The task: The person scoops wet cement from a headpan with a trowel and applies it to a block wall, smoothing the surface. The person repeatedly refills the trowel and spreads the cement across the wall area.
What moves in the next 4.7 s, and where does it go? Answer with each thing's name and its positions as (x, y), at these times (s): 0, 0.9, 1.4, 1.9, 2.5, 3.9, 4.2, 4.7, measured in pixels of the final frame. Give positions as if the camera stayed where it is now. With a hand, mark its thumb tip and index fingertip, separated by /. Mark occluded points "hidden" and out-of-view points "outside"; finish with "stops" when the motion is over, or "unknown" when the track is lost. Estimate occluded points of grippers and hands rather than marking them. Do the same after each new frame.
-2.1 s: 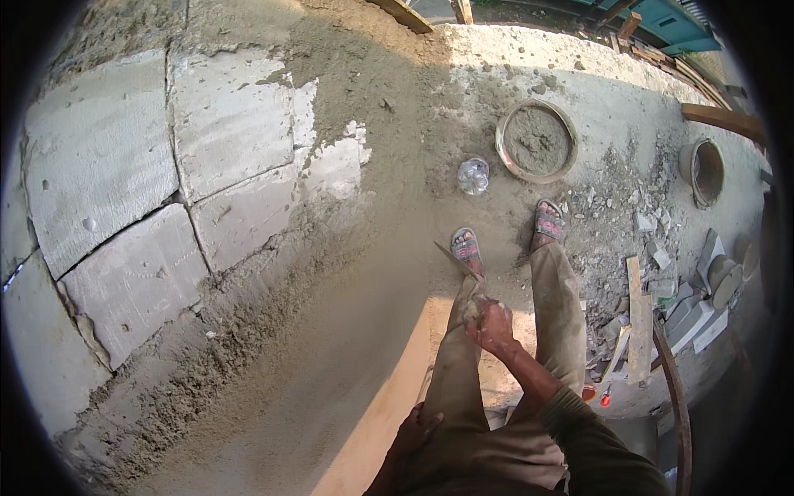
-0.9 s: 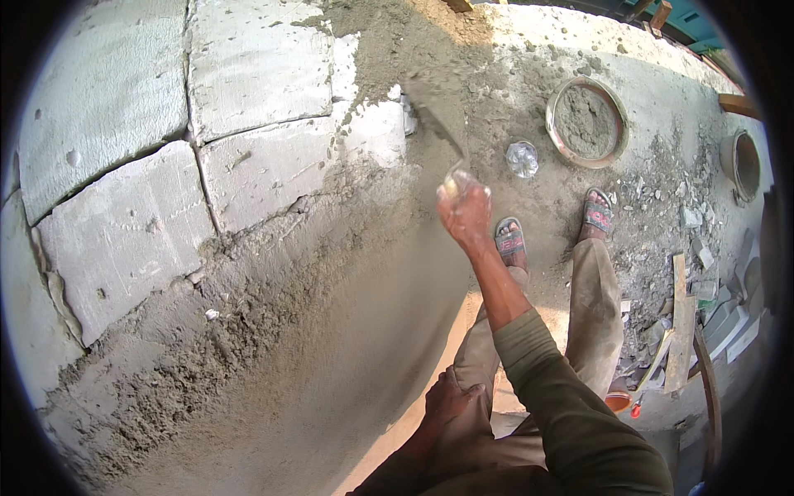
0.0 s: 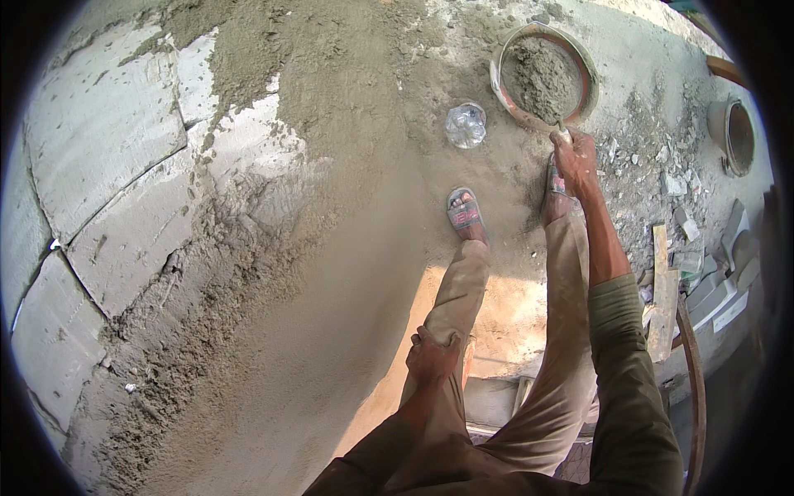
pointed steel trowel with wooden handle: (555, 114) (494, 240) (543, 105) (512, 186) (378, 255) (511, 168) (359, 188) (590, 75)
left hand: (456, 336)/(423, 331) (441, 334)/(413, 327) (448, 332)/(417, 329) (445, 328)/(414, 315) (433, 340)/(408, 326) (434, 336)/(406, 323) (439, 335)/(417, 325) (458, 332)/(427, 323)
right hand: (553, 131)/(554, 141) (478, 280)/(488, 275) (544, 119)/(543, 129) (497, 223)/(492, 217) (357, 298)/(367, 286) (462, 211)/(462, 213) (367, 231)/(381, 224) (577, 93)/(583, 92)

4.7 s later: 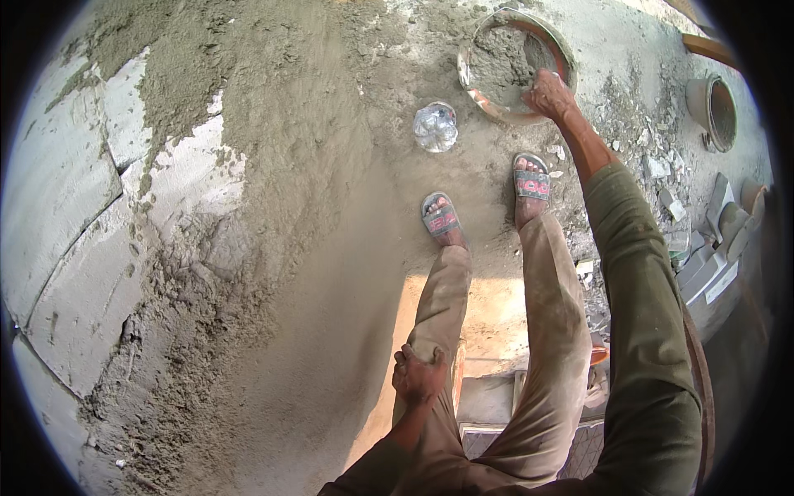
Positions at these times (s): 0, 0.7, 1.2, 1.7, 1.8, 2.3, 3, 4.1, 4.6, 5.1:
pointed steel trowel with wooden handle: (541, 64) (504, 106) (439, 256) (493, 102) (509, 109) (501, 27) (542, 50) (541, 131) hidden (446, 237)
left hand: (440, 352)/(407, 348) (427, 354)/(398, 351) (428, 355)/(398, 351) (426, 353)/(399, 353) (428, 353)/(400, 354) (424, 344)/(396, 341) (433, 346)/(403, 343) (423, 346)/(396, 339) (378, 410)/(385, 407) (409, 416)/(414, 408)
right hand: (529, 85)/(535, 83) (477, 130)/(473, 144) (442, 294)/(448, 285) (493, 109)/(496, 123) (505, 123)/(505, 136) (441, 38)/(448, 49) (539, 94)/(543, 92) (550, 157)/(547, 175) unknown

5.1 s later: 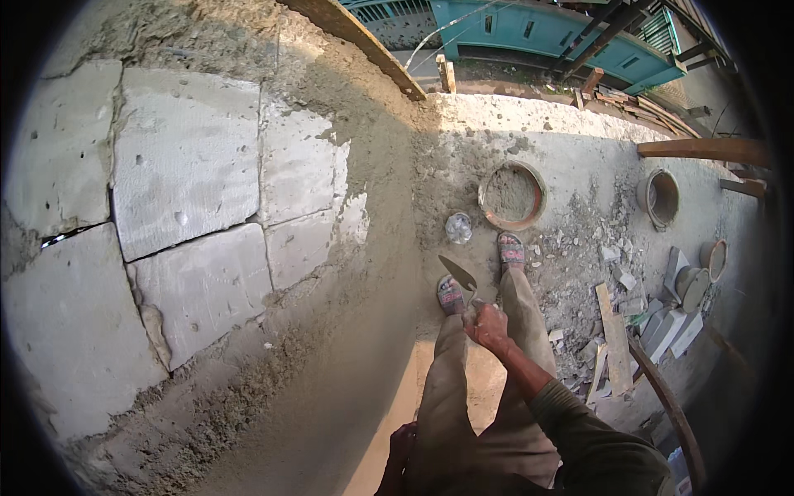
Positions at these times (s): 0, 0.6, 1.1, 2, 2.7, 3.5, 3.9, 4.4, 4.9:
pointed steel trowel with wooden handle: (466, 283) (510, 221) (497, 163) (496, 236) (491, 221) (256, 191) (514, 224) (498, 221) (565, 124)
right hand: (465, 316)/(473, 309) (508, 234)/(508, 234) (489, 192)/(493, 201) (487, 261)/(495, 260) (492, 240)/(494, 247) (274, 269)/(275, 241) (510, 244)/(517, 244) (499, 241)/(501, 243) (504, 153)/(513, 179)

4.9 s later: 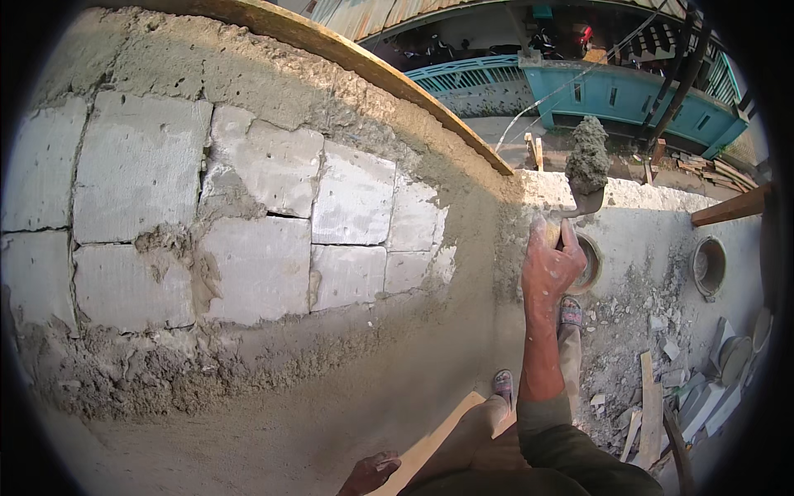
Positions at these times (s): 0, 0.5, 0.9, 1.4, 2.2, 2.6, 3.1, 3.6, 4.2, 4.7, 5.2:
pointed steel trowel with wooden handle: (581, 202) (353, 279) (586, 281) (576, 284) (462, 94) (445, 289) (589, 247) (564, 293) (589, 72) (314, 356) (599, 287)
left hand: (390, 467)/(390, 455) (427, 460)/(430, 457) (451, 469)/(451, 472) (454, 455)/(454, 456) (429, 433)/(436, 428) (441, 471)/(448, 469) outside (437, 486)/(445, 488) (421, 444)/(428, 438) (441, 448)/(448, 443) (458, 474)/(464, 477)
right hand: (539, 221)/(543, 238) (372, 320)/(364, 304) (581, 301)/(587, 300) (574, 296)/(575, 300) (429, 131)/(444, 138) (454, 333)/(461, 322) (590, 268)/(594, 267) (567, 305)/(568, 310) (522, 110)/(528, 108) (351, 369)/(344, 353) (601, 306)/(604, 306)

